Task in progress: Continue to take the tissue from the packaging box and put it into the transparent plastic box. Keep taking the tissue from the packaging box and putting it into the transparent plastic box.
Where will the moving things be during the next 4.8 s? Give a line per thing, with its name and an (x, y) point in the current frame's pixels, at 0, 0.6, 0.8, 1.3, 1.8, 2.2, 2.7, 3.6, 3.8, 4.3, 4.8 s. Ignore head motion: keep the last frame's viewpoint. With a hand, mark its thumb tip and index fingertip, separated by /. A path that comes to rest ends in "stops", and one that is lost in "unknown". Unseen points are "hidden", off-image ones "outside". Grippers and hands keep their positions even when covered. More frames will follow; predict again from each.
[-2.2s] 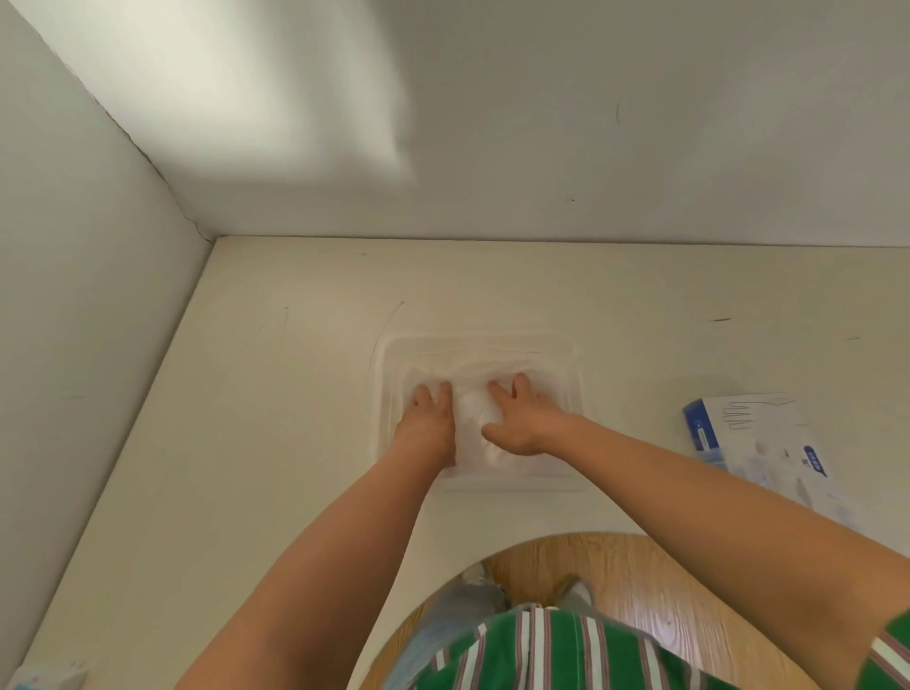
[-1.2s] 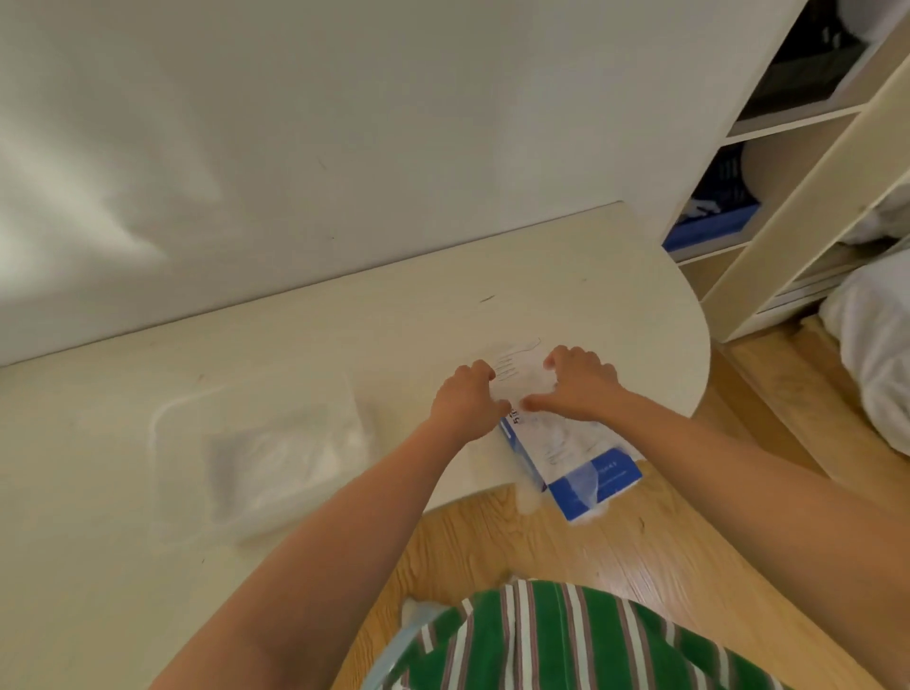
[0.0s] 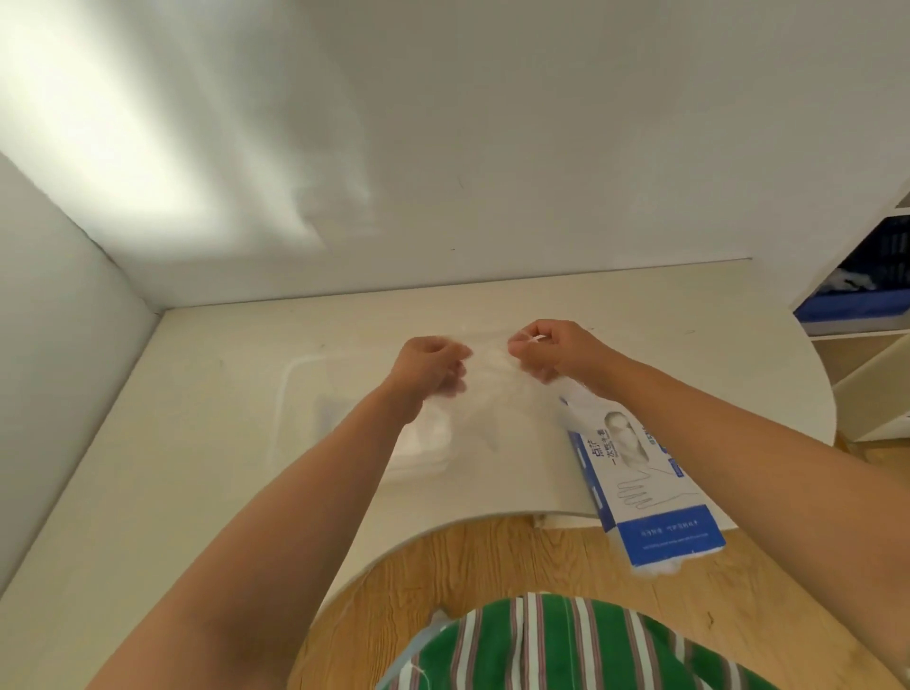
thin translucent plastic glove: (491, 405) (379, 423) (370, 436) (379, 434) stops
thin translucent plastic glove: hidden hidden hidden hidden hidden hidden hidden (589, 421) (589, 419) (616, 384) (620, 441)
blue and white packaging box: (637, 477) (637, 477) (637, 477) (637, 477) (637, 477) (637, 477) (631, 473) (598, 458) (601, 455) (602, 457) (606, 467)
left hand: (464, 354)/(468, 360) (326, 395)/(330, 403) (327, 415)/(330, 407) (356, 442)/(361, 409) (352, 420)/(349, 403) (497, 359)/(502, 353) (600, 446)/(602, 410) (581, 438)/(561, 390) (579, 437)/(559, 390) (579, 439)/(563, 393) (584, 374)/(586, 391)
right hand: (510, 349)/(513, 350) (377, 397)/(364, 384) (392, 434)/(379, 393) (395, 457)/(384, 398) (389, 408)/(389, 392) (530, 356)/(522, 360) (622, 448)/(625, 433) (594, 405)/(595, 402) (586, 397)/(590, 400) (643, 332)/(640, 339) (606, 376)/(607, 376)

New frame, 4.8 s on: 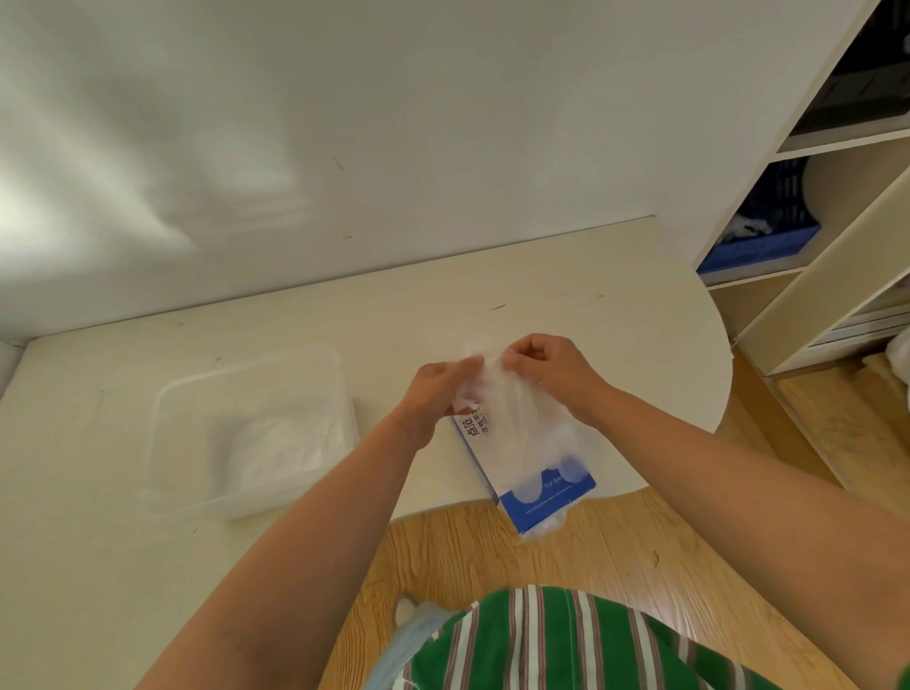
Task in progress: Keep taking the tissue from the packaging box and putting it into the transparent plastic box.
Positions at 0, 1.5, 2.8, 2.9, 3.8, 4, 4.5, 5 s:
thin translucent plastic glove: (523, 423) (418, 400) (386, 360) (393, 368) (470, 390) (491, 409) (473, 410) (307, 418)
left hand: (481, 360)/(486, 376) (384, 371)/(398, 342) (369, 354)/(375, 354) (373, 355)/(379, 355) (441, 355)/(433, 336) (444, 315)/(437, 298) (415, 333)/(425, 336) (273, 362)/(280, 371)
right hand: (504, 358)/(505, 358) (484, 368)/(490, 367) (401, 353)/(385, 359) (389, 363)/(383, 368) (509, 316)/(501, 323) (480, 324)/(478, 334) (469, 345)/(471, 349) (321, 367)/(326, 352)

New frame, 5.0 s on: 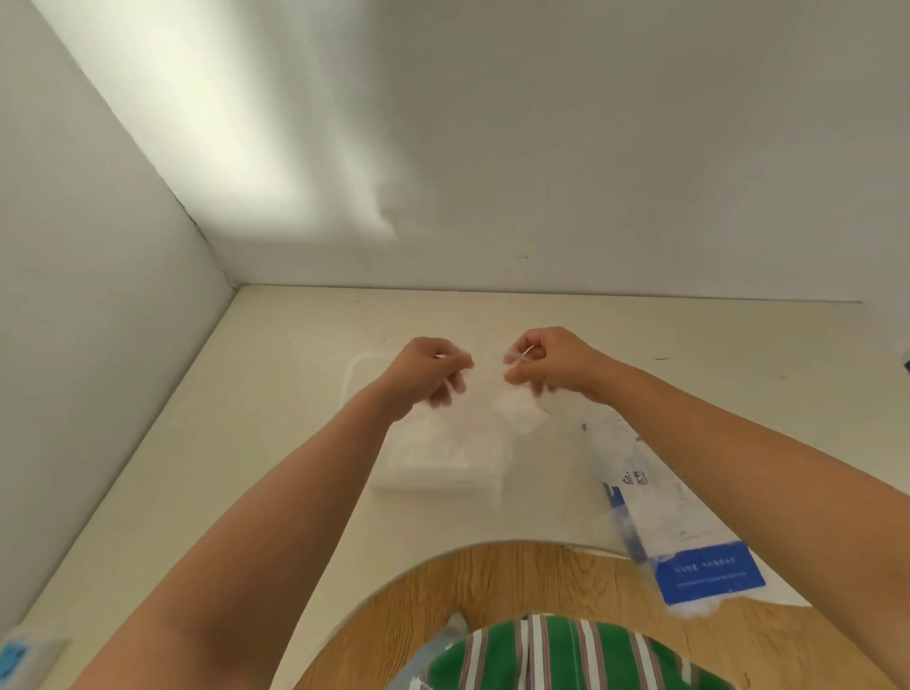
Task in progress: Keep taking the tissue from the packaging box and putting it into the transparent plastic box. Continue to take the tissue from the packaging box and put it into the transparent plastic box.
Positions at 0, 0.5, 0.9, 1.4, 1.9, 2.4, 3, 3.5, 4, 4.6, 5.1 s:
thin translucent plastic glove: (483, 420) (425, 423) (444, 428) (434, 436) (445, 437) (445, 437) (445, 437) (445, 437) (445, 437) hidden hidden
thin translucent plastic glove: (647, 491) (647, 491) (647, 491) (647, 491) (647, 491) (646, 493) (655, 470) (623, 423) (564, 433) (427, 424) (442, 426)
left hand: (468, 361)/(468, 370) (381, 402)/(389, 394) (418, 410)/(420, 403) (418, 462)/(409, 404) (518, 354)/(516, 353) (636, 469)/(606, 429) (616, 406)/(629, 411) (550, 373)/(559, 383) (576, 351)/(563, 369) (384, 371)/(382, 382) (398, 403)/(417, 388)
right hand: (507, 377)/(510, 364) (440, 418)/(431, 388) (440, 451)/(429, 405) (446, 452)/(475, 400) (553, 362)/(544, 364) (673, 482)/(679, 483) (690, 406)/(667, 437) (664, 364)/(666, 376) (565, 358)/(561, 362) (427, 379)/(422, 371) (439, 449)/(430, 402)

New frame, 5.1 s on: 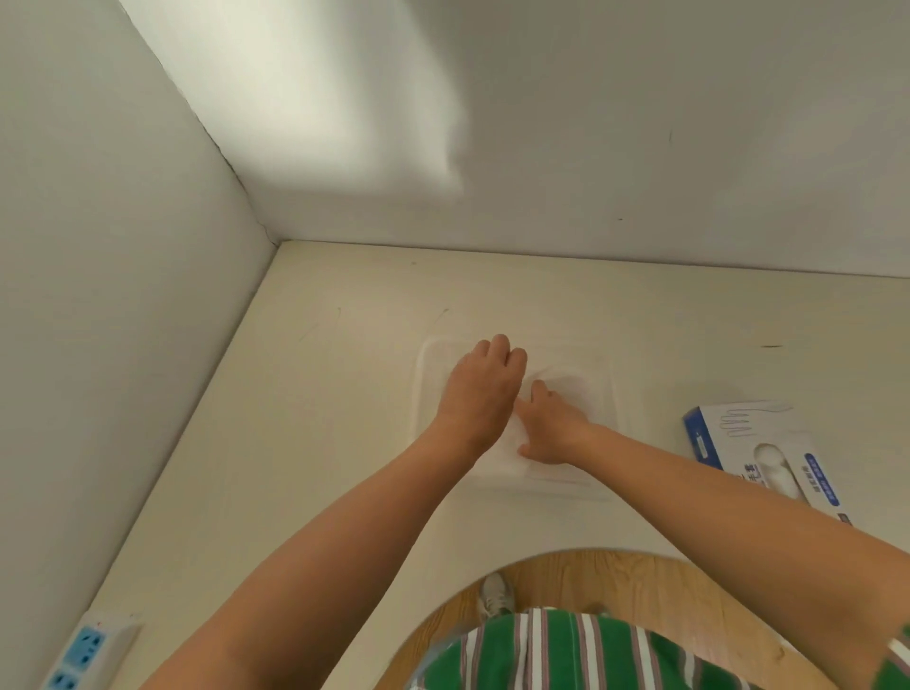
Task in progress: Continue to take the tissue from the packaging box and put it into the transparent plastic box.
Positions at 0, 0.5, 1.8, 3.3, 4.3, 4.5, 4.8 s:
thin translucent plastic glove: (526, 420) (506, 428) (488, 426) stops
thin translucent plastic glove: hidden hidden (765, 471) (821, 462) (817, 470) (813, 494) (732, 449)
blue and white packaging box: (768, 472) (768, 472) (753, 509) (744, 507) (764, 501) stops
left hand: (480, 395)/(503, 378) (483, 460)/(481, 387) (761, 497)/(752, 458) (751, 502)/(737, 453) (835, 427)/(808, 443) (790, 423)/(814, 429) (694, 418)/(757, 398)
right hand: (518, 442)/(505, 388) (513, 426)/(508, 391) (782, 499)/(768, 469) (867, 425)/(864, 418) (808, 486)/(783, 456) (823, 420)/(733, 445) (771, 378)/(683, 425)

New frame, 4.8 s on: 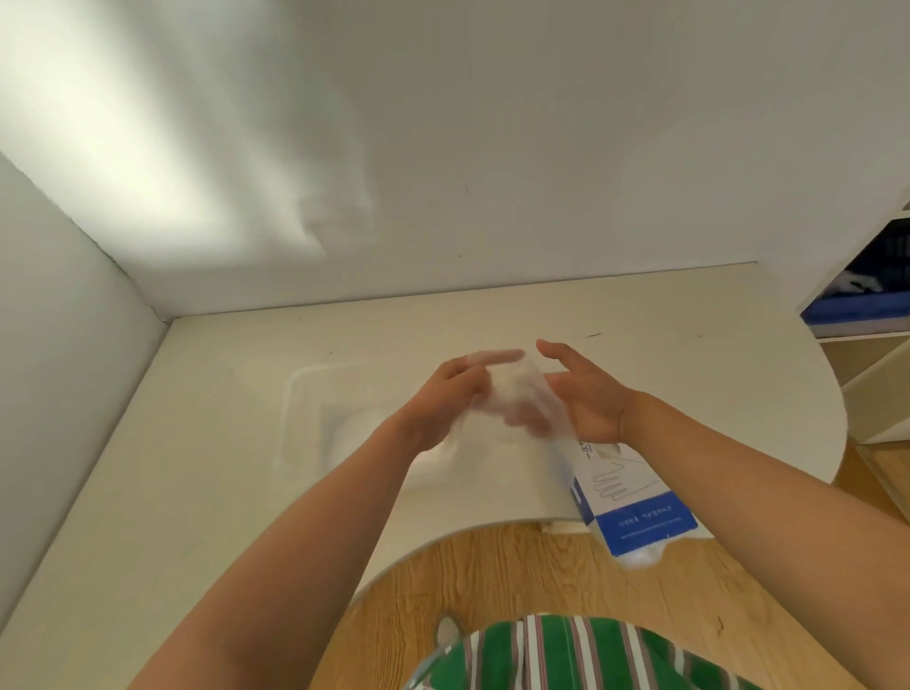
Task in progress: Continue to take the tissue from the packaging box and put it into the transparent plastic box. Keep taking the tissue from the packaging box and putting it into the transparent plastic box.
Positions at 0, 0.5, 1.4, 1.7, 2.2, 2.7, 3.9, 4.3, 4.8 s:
thin translucent plastic glove: (519, 403) (426, 403) (363, 424) (378, 437) (390, 440) (381, 439) (397, 433) stops
thin translucent plastic glove: hidden hidden hidden hidden hidden hidden (584, 425) (604, 414) (617, 385)
blue and white packaging box: (620, 477) (620, 477) (620, 477) (620, 477) (620, 477) (620, 477) (596, 467) (607, 465) (604, 463)
left hand: (487, 384)/(525, 360) (393, 405)/(418, 374) (329, 391)/(335, 402) (334, 420)/(334, 404) (379, 452)/(367, 416) (354, 436)/(352, 419) (572, 459)/(568, 421) stops
right hand: (533, 343)/(496, 397) (469, 352)/(473, 346) (367, 384)/(357, 387) (385, 442)/(382, 403) (403, 473)/(389, 405) (388, 440)/(392, 415) (591, 435)/(589, 440) (627, 381)/(624, 380) (626, 352)/(615, 360)

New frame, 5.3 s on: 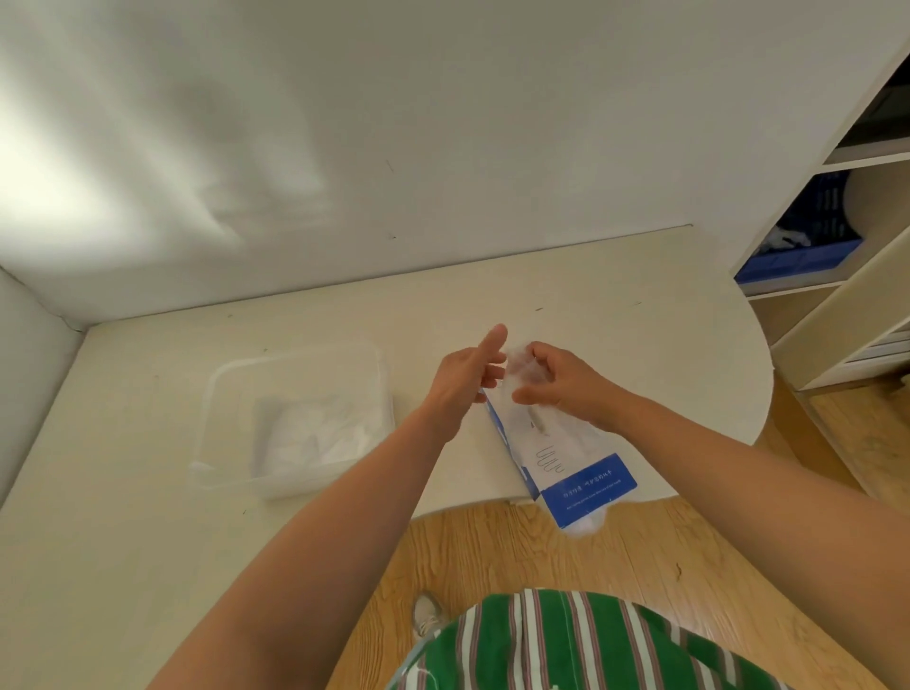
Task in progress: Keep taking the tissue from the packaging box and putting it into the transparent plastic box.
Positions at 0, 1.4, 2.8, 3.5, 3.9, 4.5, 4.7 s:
thin translucent plastic glove: (529, 391) (376, 362) (335, 430) (325, 433) (319, 437) stops
left hand: (499, 330)/(508, 363) (341, 339)/(335, 345) (297, 417)/(299, 399) (307, 448)/(292, 408) (355, 333)/(354, 347) (537, 419)/(516, 405) (538, 428)/(511, 406)
right hand: (508, 391)/(511, 367) (397, 329)/(405, 312) (333, 455)/(317, 413) (337, 436)/(342, 401) (400, 338)/(391, 345) (527, 402)/(520, 397) (534, 402)/(532, 411)

